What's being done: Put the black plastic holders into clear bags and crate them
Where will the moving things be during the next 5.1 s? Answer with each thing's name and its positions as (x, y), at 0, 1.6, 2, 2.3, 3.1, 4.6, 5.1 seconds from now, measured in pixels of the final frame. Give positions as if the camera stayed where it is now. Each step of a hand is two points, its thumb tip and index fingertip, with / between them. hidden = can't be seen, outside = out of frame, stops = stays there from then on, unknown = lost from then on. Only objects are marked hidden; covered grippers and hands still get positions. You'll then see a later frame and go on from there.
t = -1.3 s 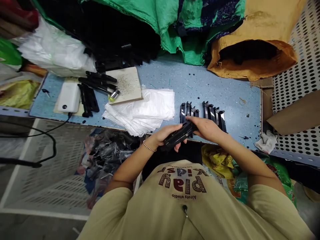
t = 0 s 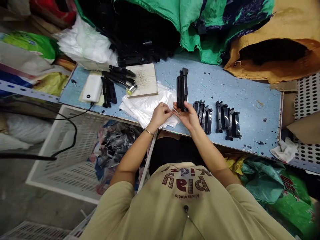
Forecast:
bundle of black plastic holders: (198, 110) (195, 112) (198, 96) (211, 79) (195, 94) (177, 111) hidden
clear plastic bag: hidden hidden (165, 109) (162, 106) (168, 109) (181, 110) hidden
right hand: (185, 101)/(182, 104) (201, 104)/(194, 100) (206, 97)/(203, 88) (207, 100)/(206, 98) (193, 106)/(191, 109) (180, 122)/(179, 122) (197, 125)/(201, 111)

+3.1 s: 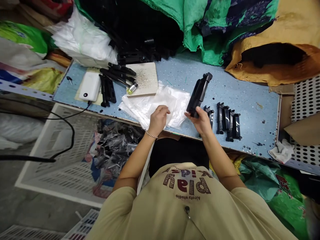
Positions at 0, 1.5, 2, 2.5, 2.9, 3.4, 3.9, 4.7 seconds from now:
bundle of black plastic holders: (199, 95) (181, 112) hidden hidden hidden hidden hidden hidden
bundle of black plastic holders: (209, 117) (209, 117) (207, 119) (206, 117) (210, 111) (197, 98) (193, 124) (179, 117)
clear plastic bag: (169, 109) (182, 110) hidden hidden hidden hidden hidden hidden
clear plastic bag: hidden hidden hidden hidden (171, 110) (177, 110) (182, 104) (176, 110)
left hand: (166, 112)/(168, 112) (179, 132)/(190, 125) unknown
right hand: (196, 106)/(193, 110) (182, 123)/(181, 122) (198, 126)/(203, 112) (202, 129)/(212, 117) (209, 124)/(206, 118) (196, 106)/(195, 108) (204, 129)/(196, 134) (187, 122)/(182, 120)

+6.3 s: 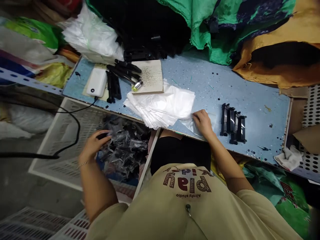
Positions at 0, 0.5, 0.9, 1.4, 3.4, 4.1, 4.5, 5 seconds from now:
bundle of black plastic holders: (227, 120) (227, 120) (227, 118) (207, 111) hidden hidden hidden hidden
bundle of black plastic holders: (238, 128) (238, 128) (238, 128) (238, 128) (235, 124) (211, 94) (201, 91) (194, 116)
clear plastic bag: (198, 123) (177, 103) (180, 105) (180, 106) hidden hidden hidden hidden
right hand: (194, 116)/(191, 115) (168, 100)/(165, 95) (214, 115)/(217, 106) (206, 119)/(202, 117) (228, 130)/(231, 129) (213, 96)/(204, 98) (199, 91)/(197, 95) (196, 112)/(186, 117)

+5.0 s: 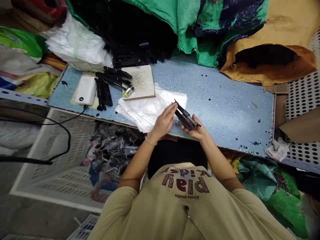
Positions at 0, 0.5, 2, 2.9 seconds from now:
clear plastic bag: (173, 105) (168, 110) (188, 111) hidden
left hand: (172, 118)/(179, 107) (162, 123)/(163, 120) (191, 131)/(192, 114) (117, 134)/(116, 133)
right hand: (189, 113)/(180, 119) (192, 117)/(180, 124) (190, 119)/(193, 124) (186, 124)/(187, 123)

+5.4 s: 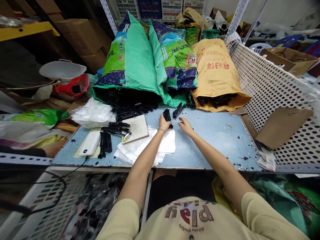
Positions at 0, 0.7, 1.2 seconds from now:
bundle of black plastic holders: hidden (188, 143) (193, 148)
right hand: (179, 123)/(178, 118) (195, 133)/(188, 128) (206, 128)/(195, 131)

